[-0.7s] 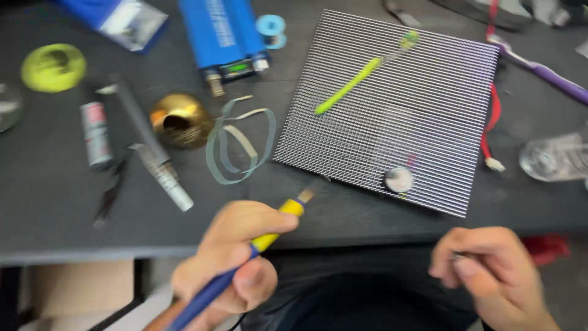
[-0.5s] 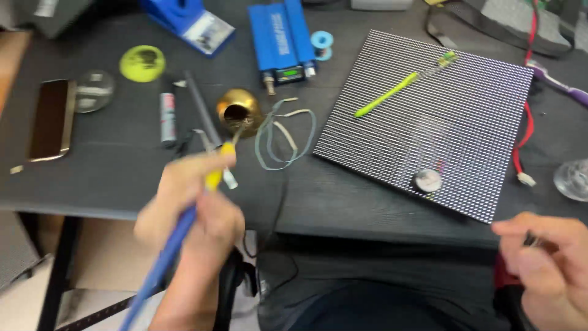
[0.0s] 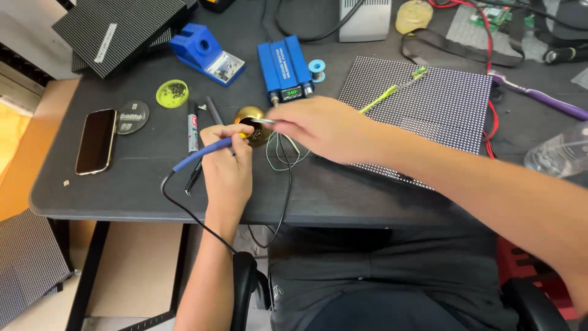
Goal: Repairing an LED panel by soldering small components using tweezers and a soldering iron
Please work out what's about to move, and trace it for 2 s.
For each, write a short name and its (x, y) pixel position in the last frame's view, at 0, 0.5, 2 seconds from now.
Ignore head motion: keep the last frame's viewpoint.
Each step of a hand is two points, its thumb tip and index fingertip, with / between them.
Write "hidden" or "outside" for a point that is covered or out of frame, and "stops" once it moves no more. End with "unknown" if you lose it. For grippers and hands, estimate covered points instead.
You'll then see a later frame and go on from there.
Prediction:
blue and yellow soldering iron: (223, 143) (228, 152) (384, 135)
metal tweezers: (266, 121) (249, 108) (443, 133)
left hand: (236, 137)/(242, 131) (239, 145)/(246, 134) (413, 142)/(402, 125)
right hand: (275, 127)/(280, 130) (256, 112)/(259, 120) (429, 156)/(423, 118)

